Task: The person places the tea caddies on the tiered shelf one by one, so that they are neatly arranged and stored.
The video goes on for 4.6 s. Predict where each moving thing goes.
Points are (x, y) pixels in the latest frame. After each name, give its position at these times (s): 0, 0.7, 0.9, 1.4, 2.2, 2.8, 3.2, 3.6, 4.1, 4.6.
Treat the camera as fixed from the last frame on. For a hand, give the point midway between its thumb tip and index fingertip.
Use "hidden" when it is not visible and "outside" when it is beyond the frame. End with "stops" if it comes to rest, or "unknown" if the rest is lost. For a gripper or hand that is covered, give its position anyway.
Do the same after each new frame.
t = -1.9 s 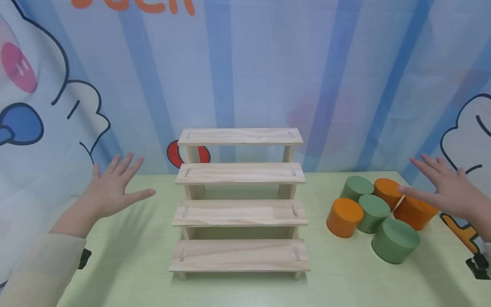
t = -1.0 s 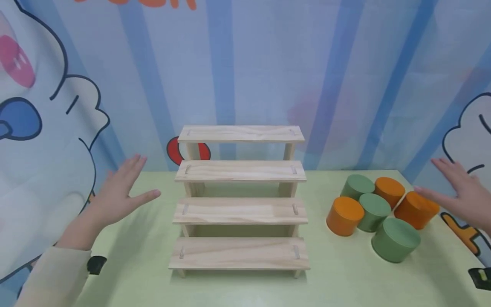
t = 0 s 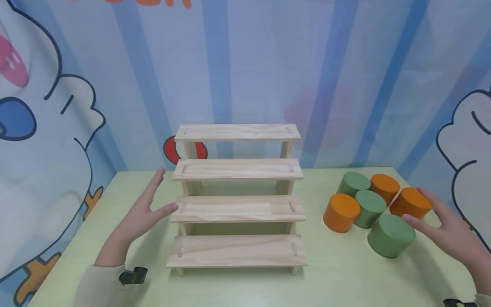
green tea caddy: (391, 235) (391, 235) (391, 235) (391, 235) (392, 235) (391, 235) (390, 231) (392, 218) (382, 197) (351, 174)
left hand: (176, 183) (183, 191) (185, 195) (188, 200) stops
right hand: (398, 196) (385, 208) (384, 210) (383, 214) (382, 222) (381, 223) (380, 219) (380, 209) (372, 185) (344, 166)

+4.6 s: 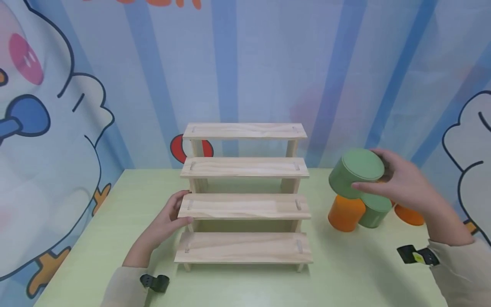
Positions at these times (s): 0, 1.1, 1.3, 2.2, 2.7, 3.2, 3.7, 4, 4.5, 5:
green tea caddy: (357, 173) (291, 148) (277, 146) (231, 151) (227, 153) stops
right hand: (349, 165) (286, 143) (272, 140) (229, 145) (225, 148) (223, 148) (223, 147) (224, 145) (239, 142) (274, 140)

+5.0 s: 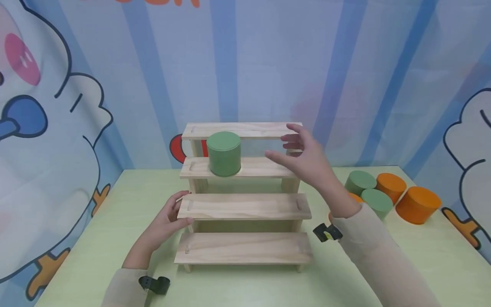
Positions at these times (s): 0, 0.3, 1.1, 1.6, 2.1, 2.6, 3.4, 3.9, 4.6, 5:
right hand: (275, 140) (298, 143) (366, 161) (383, 173) (383, 180) (380, 186) (373, 193) (369, 196) stops

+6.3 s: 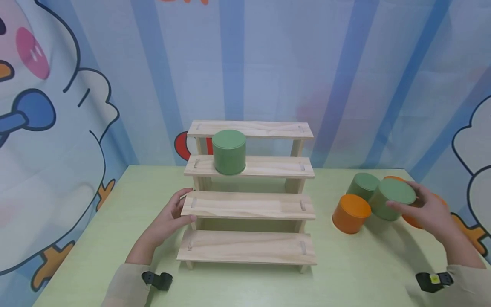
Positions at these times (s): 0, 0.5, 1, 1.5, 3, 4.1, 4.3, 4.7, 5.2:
green tea caddy: (393, 200) (393, 189) (380, 174) (360, 162) (297, 147) (274, 152) stops
right hand: (384, 188) (385, 176) (371, 160) (353, 151) (294, 138) (273, 142) stops

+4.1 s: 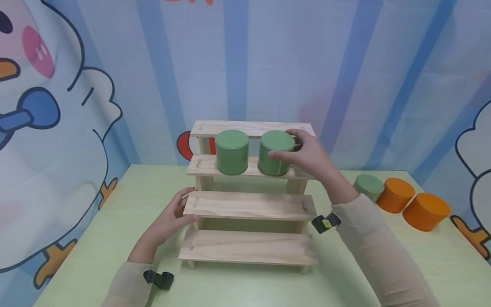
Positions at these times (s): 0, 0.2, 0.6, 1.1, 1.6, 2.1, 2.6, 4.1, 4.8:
right hand: (275, 142) (275, 142) (273, 143) (274, 142) (285, 141) (314, 140) (346, 149) (360, 189) (354, 197)

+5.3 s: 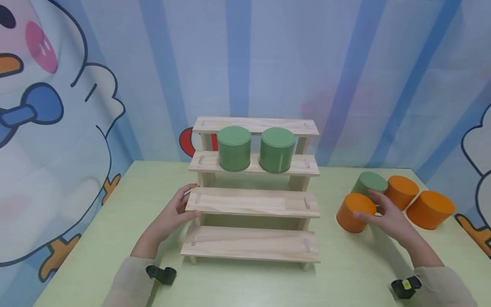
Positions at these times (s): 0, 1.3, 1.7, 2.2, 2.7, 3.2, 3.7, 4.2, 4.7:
orange tea caddy: (356, 212) (355, 213) (357, 210) (363, 200) (363, 193) (355, 189) (330, 184) (303, 184) (273, 189)
right hand: (353, 197) (350, 199) (353, 195) (358, 188) (358, 182) (350, 179) (328, 173) (300, 175) (272, 179)

